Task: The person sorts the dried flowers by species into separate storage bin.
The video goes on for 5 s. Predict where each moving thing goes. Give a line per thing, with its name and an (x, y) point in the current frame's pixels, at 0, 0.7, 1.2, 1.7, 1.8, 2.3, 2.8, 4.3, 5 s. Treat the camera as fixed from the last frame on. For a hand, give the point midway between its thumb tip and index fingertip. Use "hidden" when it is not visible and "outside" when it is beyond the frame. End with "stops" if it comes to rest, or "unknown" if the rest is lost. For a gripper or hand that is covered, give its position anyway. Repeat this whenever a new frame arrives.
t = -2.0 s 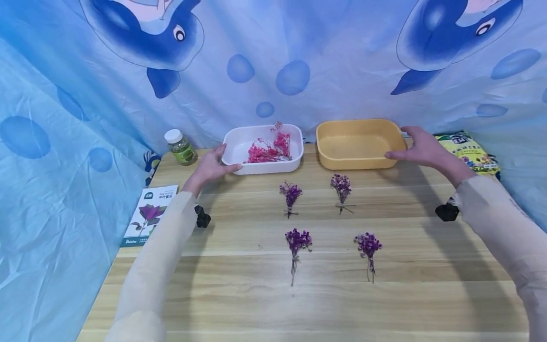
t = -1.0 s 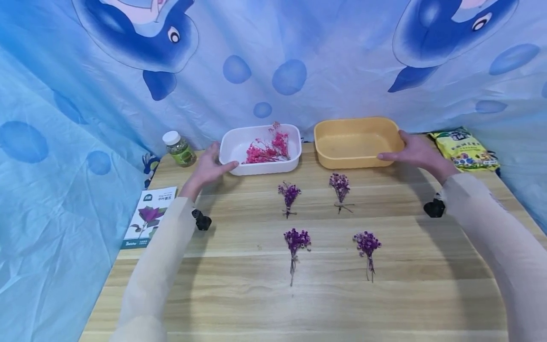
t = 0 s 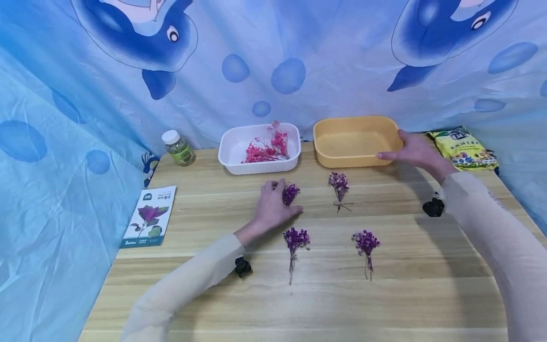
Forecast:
purple dried flower sprig: (291, 194) (294, 194) (293, 191) (295, 183) (296, 182) (301, 180) (305, 174) (349, 134) (350, 152)
left hand: (287, 194) (288, 193) (287, 192) (291, 185) (292, 183) (295, 180) (304, 179) (349, 133) (348, 140)

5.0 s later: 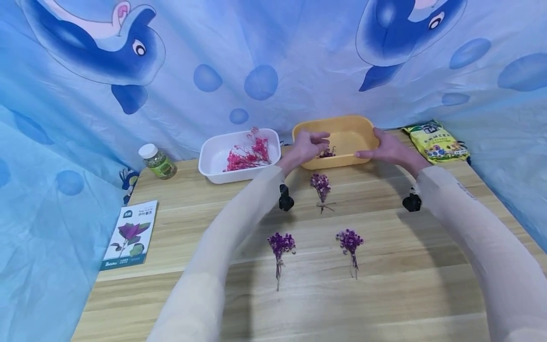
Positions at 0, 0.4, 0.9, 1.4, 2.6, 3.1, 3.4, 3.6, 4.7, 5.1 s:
purple dried flower sprig: (321, 187) (321, 187) (321, 187) (321, 187) (318, 179) (320, 171) (323, 153) (323, 143) (331, 151) (331, 152)
left hand: (324, 141) (316, 155) (320, 185) (323, 185) (312, 181) (314, 171) (314, 153) (315, 143) (321, 139) (319, 142)

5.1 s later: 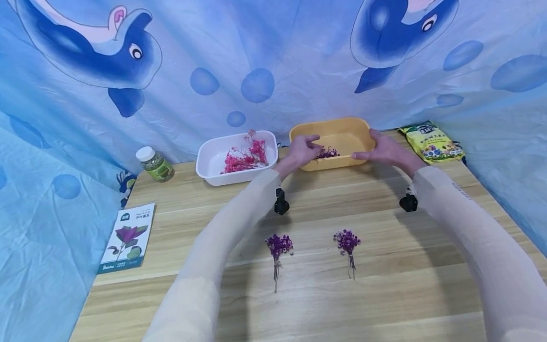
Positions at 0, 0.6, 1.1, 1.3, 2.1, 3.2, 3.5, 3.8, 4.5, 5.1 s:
purple dried flower sprig: (278, 250) (278, 250) (278, 250) (278, 250) (278, 250) (280, 248) (280, 248) (276, 247) (271, 232) (278, 207)
left hand: (316, 143) (313, 141) (311, 139) (309, 139) (271, 208) (276, 251) (274, 249) (270, 246) (264, 232) (273, 210)

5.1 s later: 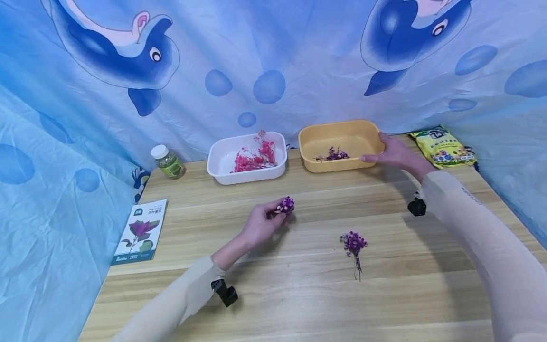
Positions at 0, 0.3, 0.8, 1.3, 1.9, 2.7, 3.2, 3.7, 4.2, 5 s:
purple dried flower sprig: (285, 206) (292, 188) (311, 151) (335, 127) (354, 120) (354, 124) (361, 144) stops
left hand: (281, 208) (290, 191) (308, 152) (331, 128) (349, 121) (354, 125) (351, 125) (350, 145) (345, 204) (356, 245)

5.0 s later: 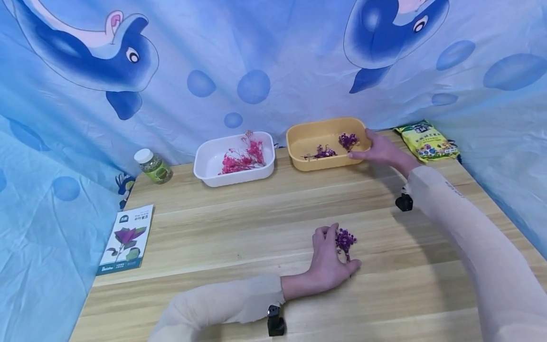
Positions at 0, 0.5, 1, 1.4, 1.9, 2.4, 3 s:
purple dried flower sprig: (345, 243) (346, 241) (341, 238) (334, 222) (325, 183) (317, 150) (311, 125)
left hand: (345, 244) (345, 241) (337, 236) (331, 220) (324, 183) (317, 148) (307, 122)

